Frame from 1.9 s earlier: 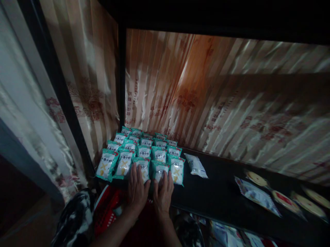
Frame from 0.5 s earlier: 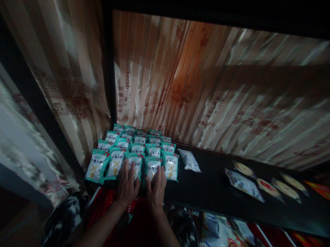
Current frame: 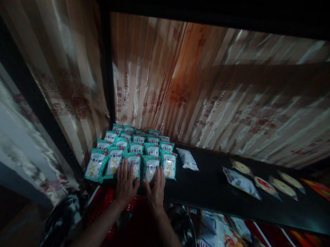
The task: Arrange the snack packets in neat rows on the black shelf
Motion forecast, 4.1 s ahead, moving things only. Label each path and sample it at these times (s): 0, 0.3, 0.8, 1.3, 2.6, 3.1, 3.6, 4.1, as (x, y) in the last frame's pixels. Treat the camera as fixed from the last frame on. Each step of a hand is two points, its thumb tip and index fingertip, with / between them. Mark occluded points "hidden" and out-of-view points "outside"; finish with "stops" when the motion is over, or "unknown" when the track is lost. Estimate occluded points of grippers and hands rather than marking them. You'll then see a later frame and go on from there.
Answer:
left hand: (137, 178)/(133, 164) (137, 175)/(132, 162) (136, 171)/(139, 160) (138, 170)/(140, 160) (145, 179)/(146, 167) (142, 179)/(144, 167) (145, 178)/(147, 165) (147, 176)/(149, 164)
right hand: (147, 180)/(158, 168) (158, 180)/(168, 169) (153, 161)/(153, 152) (137, 141)/(138, 140) (155, 174)/(158, 165) (150, 172)/(156, 164) (155, 158)/(160, 151) (154, 145)/(158, 142)

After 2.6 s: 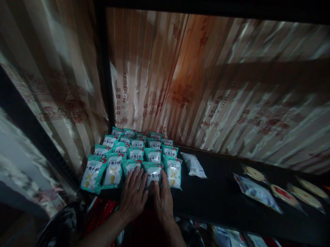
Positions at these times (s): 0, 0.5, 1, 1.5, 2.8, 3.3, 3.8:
right hand: (157, 183)/(161, 172) (152, 180)/(158, 171) (157, 165)/(162, 157) (155, 150)/(160, 146) unknown

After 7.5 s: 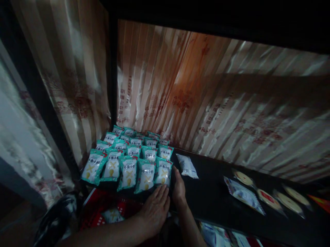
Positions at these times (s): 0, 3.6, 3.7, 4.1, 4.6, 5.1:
teal and white snack packet: (113, 216) (115, 222) (112, 226) (112, 245) outside outside
left hand: (170, 215)/(170, 197) (119, 221)/(119, 217) unknown

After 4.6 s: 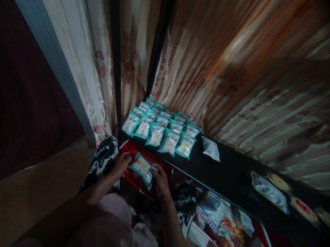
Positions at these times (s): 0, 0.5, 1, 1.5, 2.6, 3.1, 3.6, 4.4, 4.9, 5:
teal and white snack packet: (143, 169) (148, 171) (150, 167) (152, 169) (152, 165) (166, 165) (187, 163) (192, 156) stops
left hand: (131, 158)/(131, 155) (140, 163)/(139, 162) (141, 163)/(138, 162) (144, 168)/(143, 167) (151, 163)/(147, 162) (165, 163)/(159, 161) (180, 168)/(178, 159) (181, 170)/(184, 159) stops
right hand: (151, 168)/(153, 166) (157, 165)/(160, 158) (164, 163)/(163, 157) (160, 167)/(158, 161) (157, 171)/(157, 163) (172, 172)/(170, 166) (190, 172)/(189, 168) (194, 162)/(194, 159) stops

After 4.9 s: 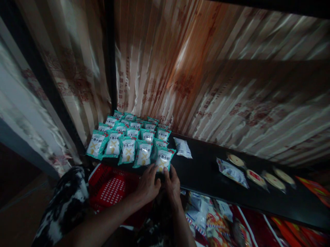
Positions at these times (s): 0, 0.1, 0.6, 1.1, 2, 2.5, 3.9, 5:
left hand: (157, 179)/(159, 167) (157, 180)/(159, 167) (156, 180)/(159, 168) (155, 180)/(158, 168) (156, 178)/(162, 165) (155, 179)/(162, 166) (151, 175)/(158, 164) (145, 174)/(151, 161)
right hand: (166, 168)/(168, 162) (166, 168)/(168, 162) (165, 169)/(170, 161) (164, 168)/(170, 161) (170, 157)/(172, 151) (168, 153)/(166, 151) (167, 155)/(174, 151) (162, 159)/(170, 152)

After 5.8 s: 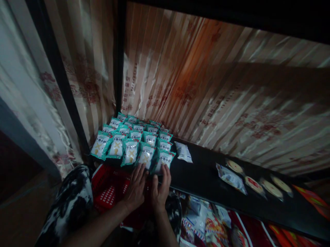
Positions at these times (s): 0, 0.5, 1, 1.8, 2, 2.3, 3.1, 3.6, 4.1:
left hand: (141, 184)/(149, 171) (142, 173)/(146, 160) (138, 162)/(136, 151) (143, 165)/(142, 154) (145, 166)/(145, 155) (147, 169)/(147, 157) (156, 170)/(160, 160) (158, 171)/(162, 161) (159, 168)/(160, 157)
right hand: (158, 176)/(164, 166) (158, 169)/(165, 160) (159, 166)/(168, 158) (160, 167)/(171, 159) (159, 167)/(171, 159) (160, 168)/(171, 160) (163, 168)/(170, 159) stops

